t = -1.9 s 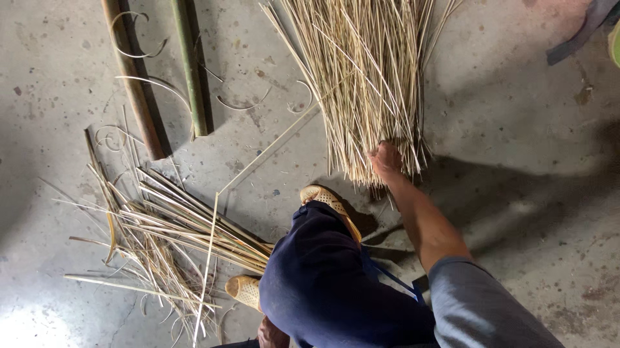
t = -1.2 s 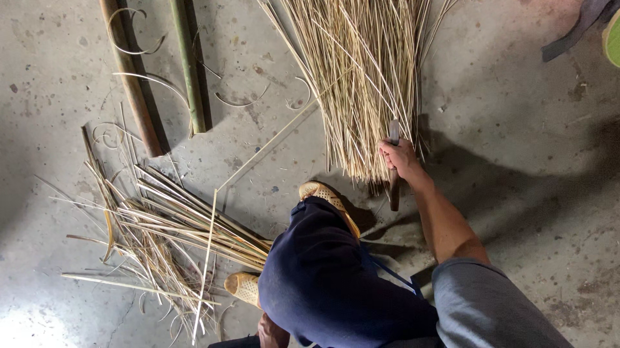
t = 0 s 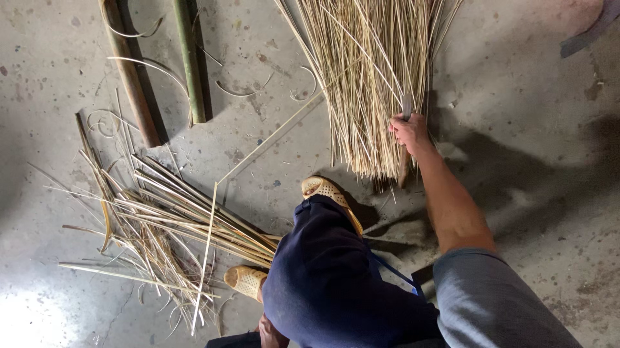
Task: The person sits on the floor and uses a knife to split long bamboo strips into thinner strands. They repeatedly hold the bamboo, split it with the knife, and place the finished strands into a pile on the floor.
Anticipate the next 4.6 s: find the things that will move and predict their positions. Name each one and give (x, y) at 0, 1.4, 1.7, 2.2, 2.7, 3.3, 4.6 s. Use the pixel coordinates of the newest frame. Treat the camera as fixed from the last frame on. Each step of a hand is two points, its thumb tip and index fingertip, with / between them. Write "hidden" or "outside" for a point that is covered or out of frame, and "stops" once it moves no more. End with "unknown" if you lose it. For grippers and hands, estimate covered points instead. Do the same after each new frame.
wooden-handled knife: (406, 140) (321, 111) (311, 119) (271, 191) (347, 139) (284, 275) outside
long bamboo strip: (278, 131) (295, 107) (265, 122) outside outside outside outside
left hand: (291, 300)/(290, 284) (303, 284)/(294, 274) (300, 282)/(293, 276) outside outside outside outside
right hand: (391, 118)/(390, 119) (293, 112)/(291, 111) (271, 120)/(282, 120) (227, 229)/(209, 216) (252, 147)/(253, 65) (204, 305)/(197, 276) outside

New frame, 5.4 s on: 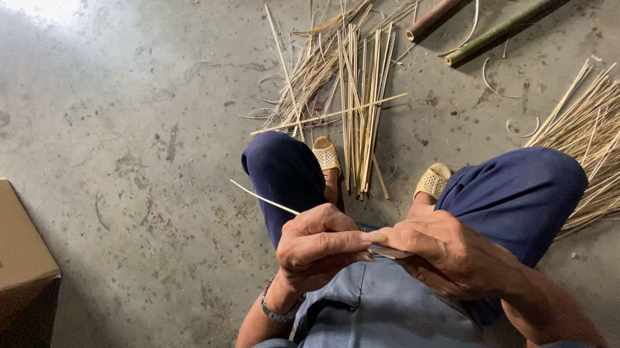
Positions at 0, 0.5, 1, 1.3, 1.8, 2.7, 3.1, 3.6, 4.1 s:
wooden-handled knife: (417, 254) (410, 257) (410, 257) (411, 258) (432, 256) (417, 250) (426, 253) (425, 252) (429, 248)
left hand: (375, 257)/(368, 235) (372, 255)/(366, 235) (373, 256)/(368, 237) (373, 257)/(368, 239) (372, 271)/(365, 254) (370, 261)/(363, 244) (371, 268)/(367, 253) (370, 270)/(360, 257) (371, 263)/(362, 245)
right hand: (391, 264)/(370, 235) (392, 269)/(368, 244) (387, 266)/(374, 254) (389, 267)/(371, 252) (390, 270)/(380, 247) (392, 267)/(374, 245) (399, 268)/(381, 244) (399, 262)/(383, 245) (398, 259)/(396, 252)

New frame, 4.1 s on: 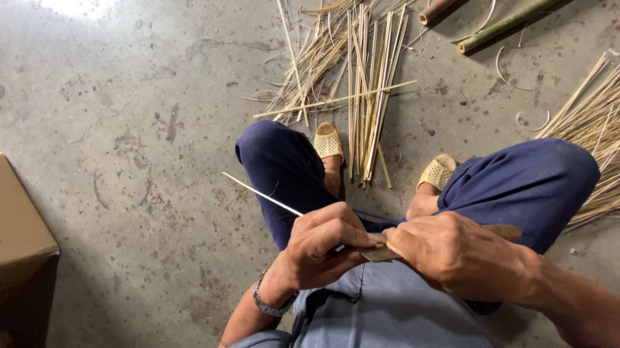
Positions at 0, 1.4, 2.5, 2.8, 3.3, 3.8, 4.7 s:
wooden-handled knife: (436, 244) (418, 238) (407, 230) (418, 223) (406, 230) (418, 222) (419, 215)
long bamboo strip: (297, 213) (329, 229) (372, 227) (378, 224) (386, 228) (398, 220) (417, 213)
left hand: (378, 257)/(370, 238) (366, 239)/(359, 228) (374, 236)/(372, 212) (352, 233)/(352, 219) (368, 236)/(365, 225) (355, 236)/(354, 219) (353, 231)/(352, 218)
right hand: (404, 254)/(402, 247) (395, 252)/(374, 239) (401, 241)/(393, 228) (407, 236)/(402, 222) (400, 242)/(392, 229) (409, 233)/(401, 220) (413, 227)/(407, 217)

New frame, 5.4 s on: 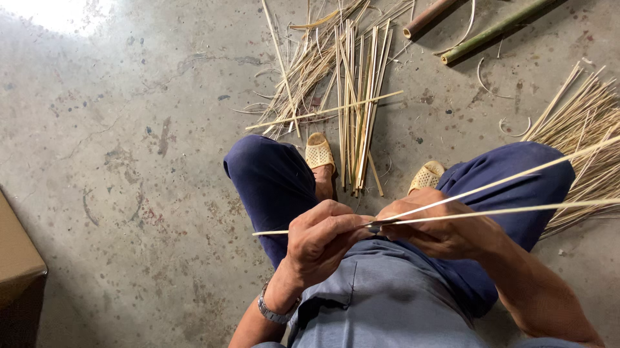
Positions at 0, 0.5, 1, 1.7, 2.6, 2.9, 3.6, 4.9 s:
wooden-handled knife: (397, 224) (405, 219) (403, 213) (395, 222) (401, 213) (399, 209) (400, 210) (397, 204)
long bamboo strip: (412, 219) (428, 214) (436, 206) (445, 209) (469, 194) (477, 183) (478, 173) (480, 155)
left hand: (372, 234)/(368, 218) (349, 235)/(347, 223) (357, 239)/(353, 210) (366, 232)/(367, 215) (358, 226)/(357, 215) (363, 226)/(366, 204) (361, 221)/(363, 210) (352, 225)/(351, 212)
right hand: (388, 238)/(381, 228) (394, 235)/(386, 222) (397, 228)/(393, 220) (383, 234)/(379, 226) (392, 225)/(385, 218) (394, 222)/(388, 214) (393, 223)/(384, 215) (387, 217)/(381, 215)

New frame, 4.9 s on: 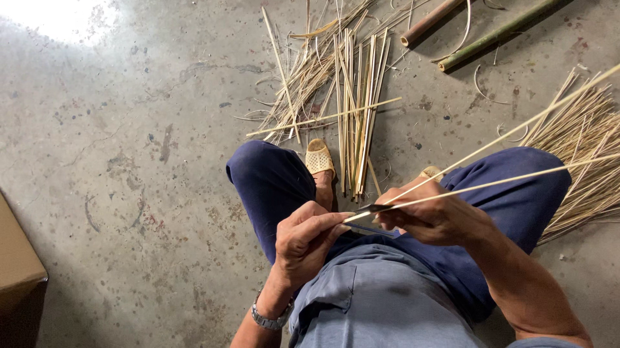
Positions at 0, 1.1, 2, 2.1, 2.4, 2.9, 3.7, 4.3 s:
wooden-handled knife: (392, 208) (413, 197) (435, 198) (435, 202) (436, 206) (450, 213) (567, 256) (522, 238)
long bamboo strip: (470, 158) (446, 108) (355, 19) (358, 15) (360, 8) (368, 9) (395, 45) outside
thin split bamboo strand: hidden (539, 82) (388, 50) (393, 42) (396, 41) (405, 36) outside hidden
left hand: (348, 228)/(347, 214) (417, 164)/(425, 158) (393, 109)/(397, 107) (396, 110)/(400, 108) (397, 112)/(400, 109) (397, 112)/(406, 108) (388, 124)/(397, 121) (432, 133)/(441, 127)
right hand: (383, 221)/(377, 218) (391, 204)/(388, 211) (402, 176)/(400, 179) (402, 175)/(403, 181) (405, 177)/(402, 180) (423, 181)/(421, 184) (574, 216)/(566, 215) (501, 211)/(496, 219)

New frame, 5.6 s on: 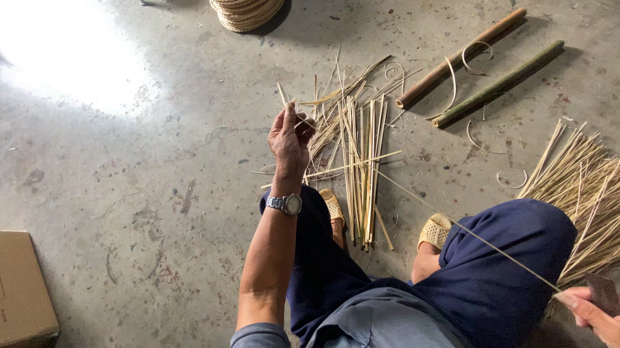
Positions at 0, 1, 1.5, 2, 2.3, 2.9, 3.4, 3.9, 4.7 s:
wooden-handled knife: (605, 302) (487, 269) (468, 279) (464, 277) (464, 278) (463, 280) (465, 276) (461, 267) (456, 253)
long bamboo strip: (421, 200) (419, 241) (413, 250) (409, 251) (409, 252) (411, 259) (408, 250) (409, 245) (406, 232)
left hand: (288, 109)/(293, 106) (421, 252)/(424, 235) (412, 256)/(416, 237) (413, 258)/(418, 241) (414, 259)/(416, 240) (412, 257)/(415, 242) (411, 253)/(413, 242) (411, 247)/(410, 238) (428, 241)/(416, 180)
right hand: (560, 287)/(554, 290) (455, 261)/(447, 235) (438, 280)/(428, 239) (437, 277)/(428, 244) (435, 276)/(427, 246) (432, 279)/(435, 262) (434, 281)/(425, 246) (432, 267)/(421, 240) (424, 253)/(414, 231)

